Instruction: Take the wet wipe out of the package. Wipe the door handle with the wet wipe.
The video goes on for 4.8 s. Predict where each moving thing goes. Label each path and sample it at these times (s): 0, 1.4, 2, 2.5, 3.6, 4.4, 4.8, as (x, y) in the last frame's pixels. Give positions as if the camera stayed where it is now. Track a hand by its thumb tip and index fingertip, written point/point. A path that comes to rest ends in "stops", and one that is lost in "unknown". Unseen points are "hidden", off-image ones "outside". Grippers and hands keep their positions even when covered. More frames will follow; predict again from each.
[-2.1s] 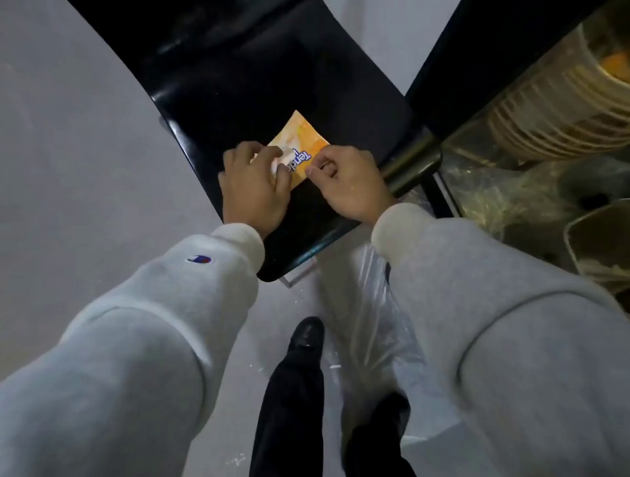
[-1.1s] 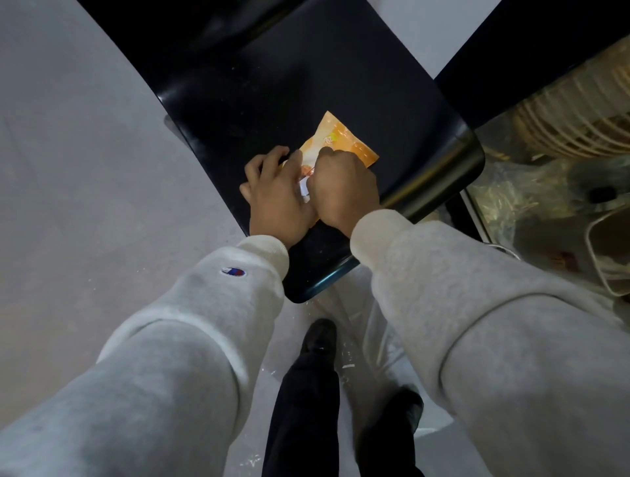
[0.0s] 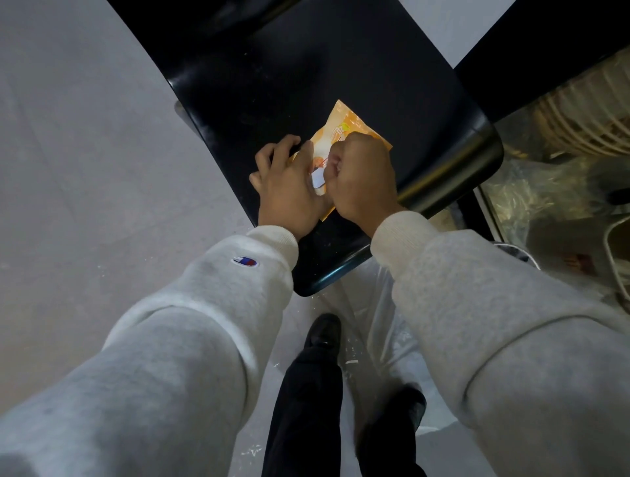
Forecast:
white wet wipe: (318, 178) outside hidden hidden hidden hidden hidden
left hand: (334, 178)/(309, 146) (608, 281)/(611, 266) unknown
right hand: (330, 155)/(333, 160) outside unknown

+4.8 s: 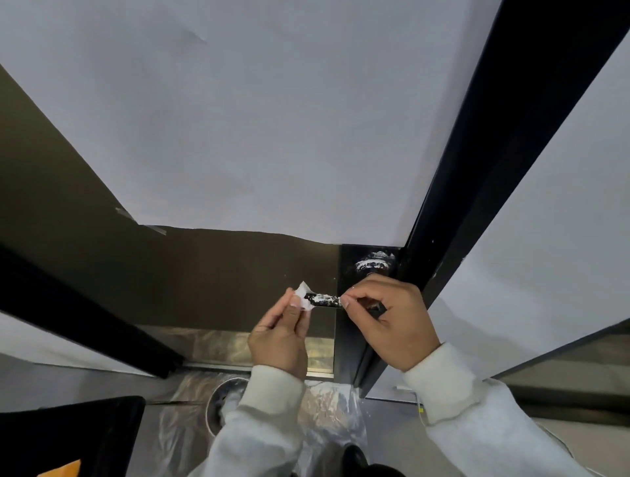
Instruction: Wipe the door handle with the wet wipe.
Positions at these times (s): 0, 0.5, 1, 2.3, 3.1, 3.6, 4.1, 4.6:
white wet wipe: (302, 296) (296, 315) (302, 316) (312, 299) (319, 310) (313, 298) (307, 297) (312, 292)
left hand: (298, 304)/(295, 295) (289, 310)/(297, 308) (278, 315)/(285, 311) (295, 301)/(303, 289) stops
right hand: (345, 297)/(341, 302) (300, 347)/(294, 347) (302, 324)/(299, 324) (302, 324)/(304, 278) (304, 324)/(297, 331) (311, 312)/(311, 311) (330, 322)/(325, 302) (309, 339)/(321, 304)

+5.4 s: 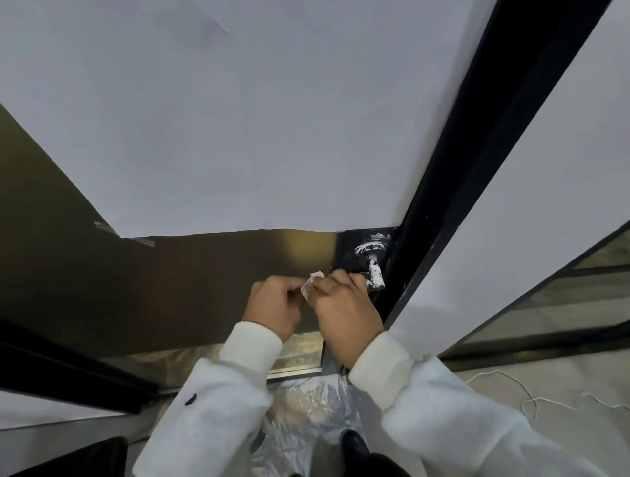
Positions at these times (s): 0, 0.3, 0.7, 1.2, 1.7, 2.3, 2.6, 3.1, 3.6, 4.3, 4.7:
white wet wipe: (311, 285) (319, 292) (339, 315) (344, 305) (342, 303) (336, 293) (333, 288) (331, 290) (353, 289) (351, 287) (361, 289)
left hand: (300, 293)/(319, 289) (301, 293)/(316, 298) (307, 305)/(312, 297) (303, 310)/(313, 300) (303, 309)/(311, 298) (306, 302)/(308, 295) (307, 300)/(310, 293) (299, 294)/(302, 288) (320, 301)/(319, 288) (327, 292)/(320, 290) (328, 292)/(319, 293)
right hand: (324, 306)/(311, 297) (336, 314)/(326, 308) (345, 320)/(350, 322) (347, 309)/(355, 301) (341, 303)/(348, 301) (339, 310)/(333, 309) (363, 309)/(356, 309) (353, 304)/(344, 303) (369, 292)/(362, 288) (359, 302)/(351, 298) (364, 303)/(361, 295)

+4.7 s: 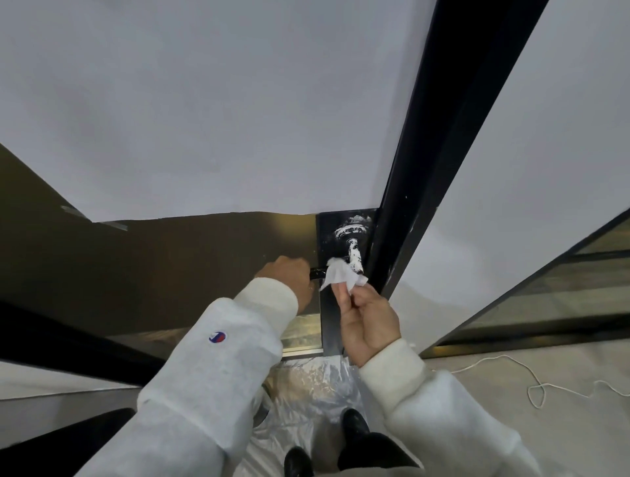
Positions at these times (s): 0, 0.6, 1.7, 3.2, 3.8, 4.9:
white wet wipe: (342, 274) (326, 264) (349, 265) (343, 286) (341, 287) (342, 251)
left hand: (307, 278)/(299, 279) (306, 283)/(301, 279) (307, 282)/(301, 281) (308, 287)/(301, 271) (302, 295)/(299, 270) (315, 286)/(309, 279)
right hand: (345, 289)/(342, 281) (319, 286)/(327, 272) (360, 286)/(345, 272) (357, 274)/(350, 261) (371, 272)/(342, 264) (348, 268)/(341, 259)

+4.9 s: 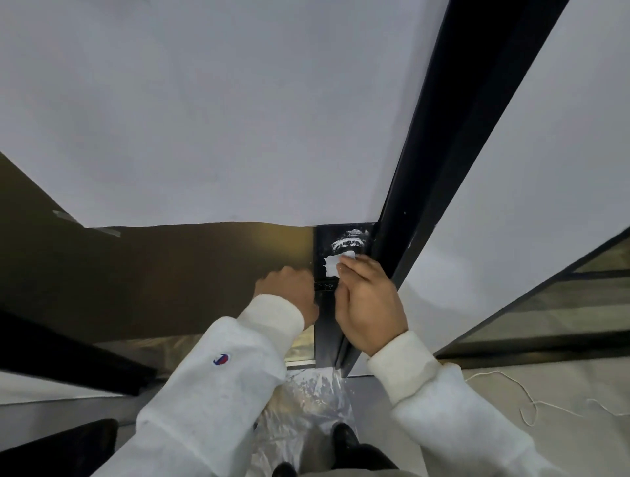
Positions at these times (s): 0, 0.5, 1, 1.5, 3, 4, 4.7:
white wet wipe: (339, 264) (342, 254) (340, 259) (346, 256) (352, 245) (340, 249) (346, 247)
left hand: (310, 298)/(304, 291) (311, 297)/(304, 293) (310, 295)/(301, 290) (309, 290)/(301, 284) (312, 294)/(308, 291) (326, 300)/(312, 293) (331, 298)/(322, 291)
right hand: (345, 281)/(337, 271) (355, 265)/(351, 268) (353, 267)/(339, 255) (352, 265)/(351, 268) (365, 267)/(359, 254) (349, 273)/(339, 247) (352, 258)/(351, 238)

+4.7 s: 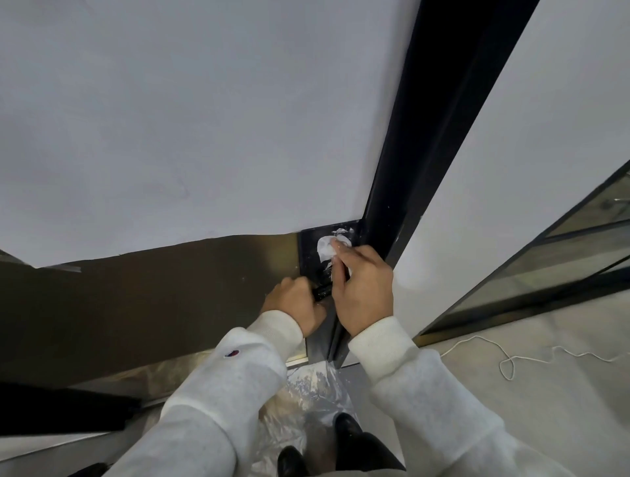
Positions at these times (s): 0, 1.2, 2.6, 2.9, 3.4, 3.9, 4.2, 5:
white wet wipe: (332, 247) (325, 251) (335, 254) (325, 258) (339, 244) (340, 243) (334, 246) (352, 237)
left hand: (322, 300)/(311, 294) (318, 303)/(307, 296) (317, 298)/(309, 296) (318, 303)/(305, 296) (324, 302)/(311, 297) (314, 296)/(302, 291) (316, 300)/(302, 293) (310, 286)/(302, 278)
right hand: (339, 257)/(335, 238) (339, 268)/(334, 243) (324, 291)/(324, 280) (333, 264)/(335, 246) (354, 243)/(346, 230) (354, 243)/(344, 234) (347, 252)/(340, 240) (326, 272)/(318, 270)

